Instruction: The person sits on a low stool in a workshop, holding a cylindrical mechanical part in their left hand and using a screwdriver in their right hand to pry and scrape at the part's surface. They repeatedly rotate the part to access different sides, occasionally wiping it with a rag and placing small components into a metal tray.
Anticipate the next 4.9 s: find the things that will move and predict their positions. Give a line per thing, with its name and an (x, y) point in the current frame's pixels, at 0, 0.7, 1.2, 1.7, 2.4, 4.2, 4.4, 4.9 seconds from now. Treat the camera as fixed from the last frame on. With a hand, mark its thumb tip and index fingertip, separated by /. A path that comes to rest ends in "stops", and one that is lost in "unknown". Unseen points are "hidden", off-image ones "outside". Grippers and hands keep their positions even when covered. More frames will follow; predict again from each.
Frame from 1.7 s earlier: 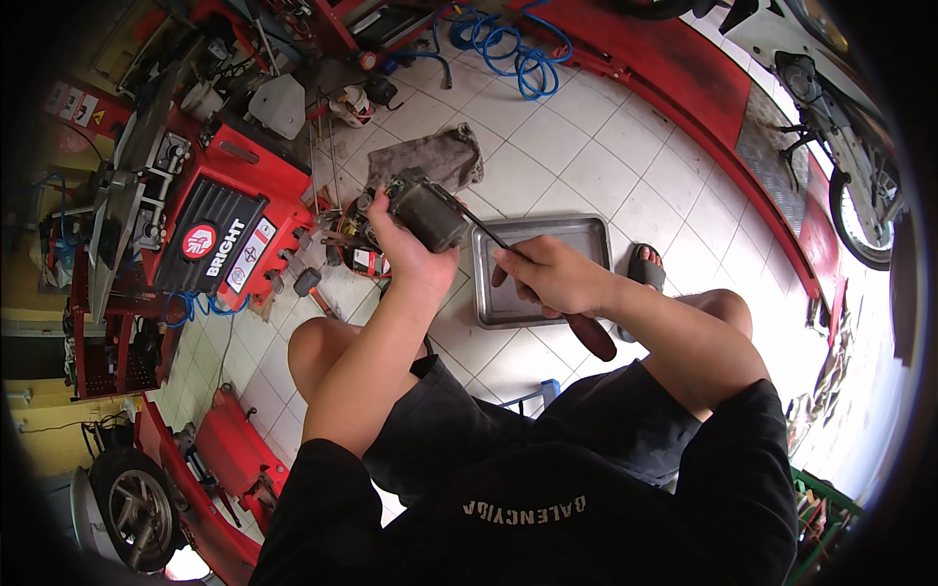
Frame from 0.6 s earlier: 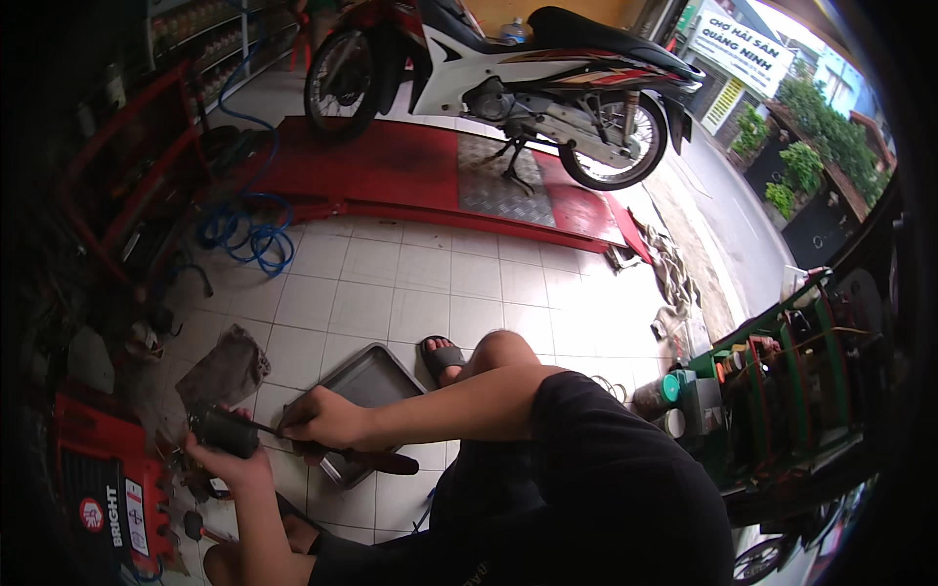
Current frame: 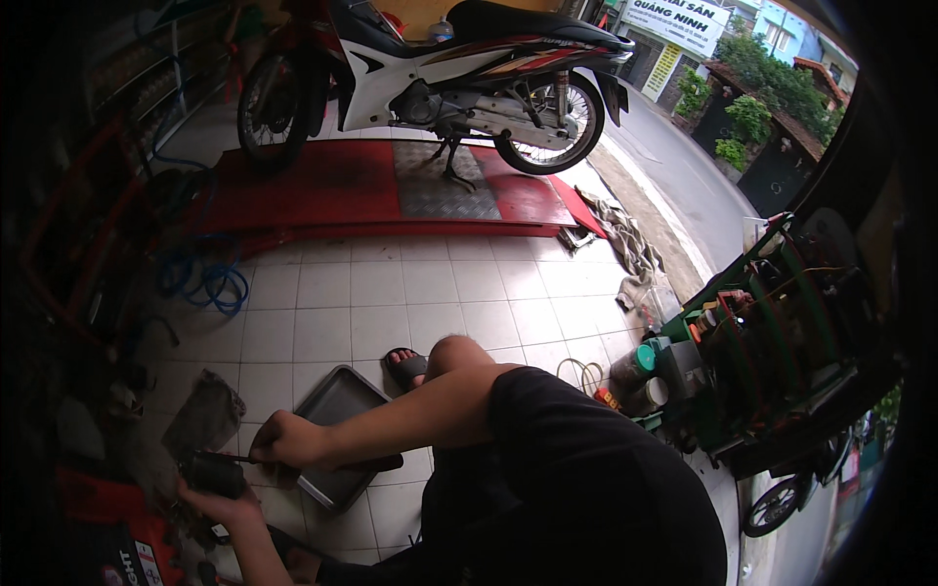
dark cylindrical starter motor: (214, 473) (215, 472) (216, 474) (223, 471) (230, 466) (235, 453) (236, 444) (221, 458)
long screwdriver with dark red handle: (311, 463) (313, 471) (309, 466) (304, 466) (305, 466) (328, 470) (318, 466) (287, 457)
left hand: (177, 474)/(194, 450) (178, 471)/(198, 448) (181, 473)/(201, 449) (186, 475)/(197, 452) (194, 470)/(209, 451) (196, 448)/(220, 429) (196, 438)/(218, 429) (181, 448)/(200, 438)
right hand: (257, 460)/(257, 460) (251, 462)/(250, 461) (250, 457)/(249, 453) (255, 463)/(256, 452) (259, 463)/(260, 447) (270, 449)/(271, 443) stops

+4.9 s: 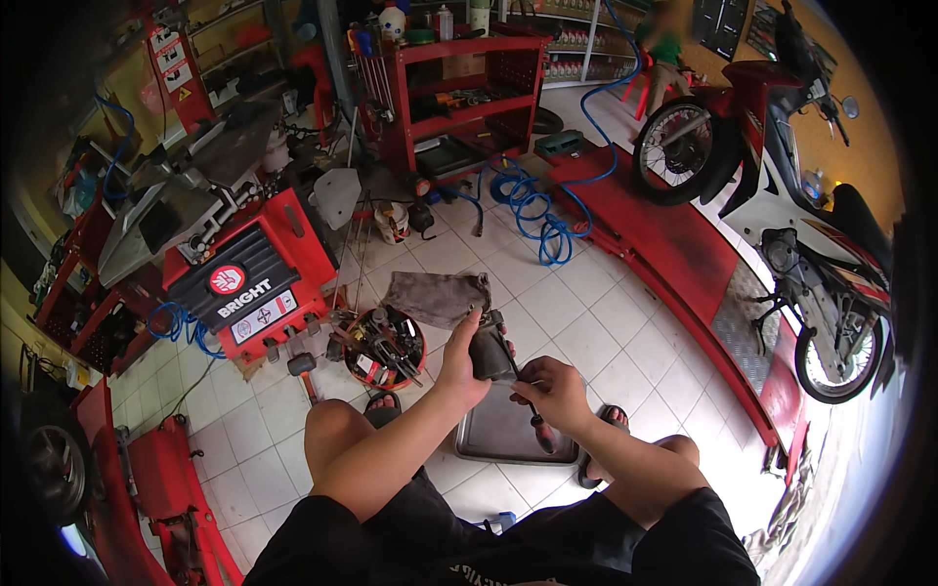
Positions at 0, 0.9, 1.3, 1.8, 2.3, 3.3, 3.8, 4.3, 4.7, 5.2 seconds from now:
dark cylindrical starter motor: (491, 349) (478, 340) (475, 335) (477, 338) (478, 341) (479, 343) (479, 339) (475, 340) (473, 336) (469, 336)
long screwdriver with dark red handle: (528, 398) (533, 393) (534, 397) (537, 398) (538, 399) (537, 398) (540, 395) (543, 395) (544, 383) (538, 377)
left hand: (473, 311)/(489, 321) (454, 304)/(477, 313) (451, 302)/(477, 310) (455, 302)/(480, 313) (455, 306)/(480, 315) (457, 306)/(482, 316) (457, 305)/(483, 314) (449, 303)/(478, 314) stops

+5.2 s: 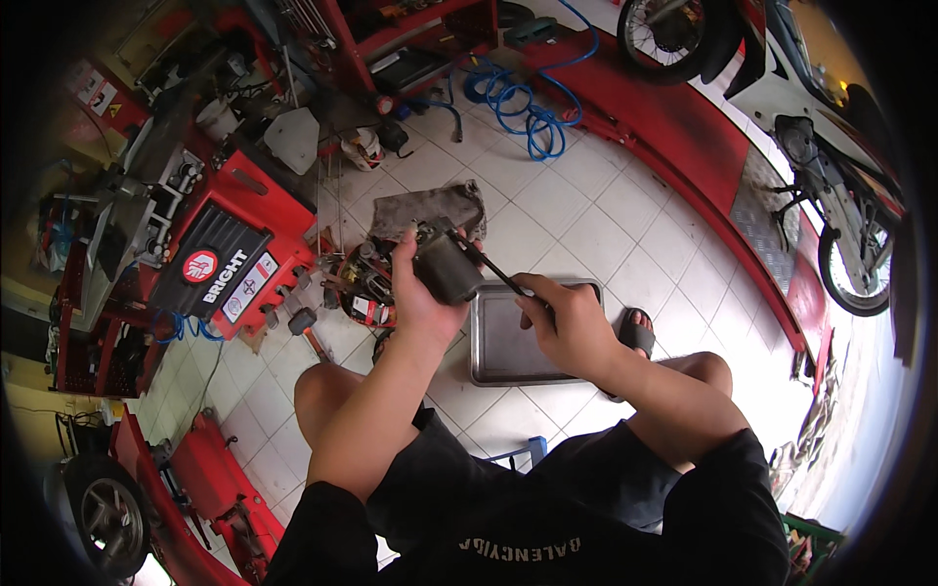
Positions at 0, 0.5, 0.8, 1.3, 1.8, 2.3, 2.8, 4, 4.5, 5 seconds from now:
dark cylindrical starter motor: (446, 264) (455, 262) (454, 265) (462, 266) (473, 264) (477, 264) (474, 265) (474, 269) (475, 267) (455, 252)
long screwdriver with dark red handle: (536, 303) (536, 330) (538, 330) (546, 326) (553, 313) (555, 321) (543, 321) (545, 331) (541, 329) (530, 304)
left hand: (405, 232)/(450, 229) (415, 229)/(457, 229) (416, 230)/(458, 230) (431, 231)/(462, 231) (441, 231)/(470, 230) (449, 229)/(469, 233) (440, 232)/(476, 232) (436, 237)/(476, 235) (442, 230)/(475, 233) (423, 221)/(452, 218)
right hand: (525, 301)/(519, 282) (513, 307)/(512, 298) (511, 316)/(517, 302) (524, 292)/(516, 299) (529, 282)/(528, 280) (523, 289)/(525, 279) (521, 282)/(517, 284) (515, 283)/(527, 285) (519, 277)/(525, 286) (508, 297)/(521, 293)

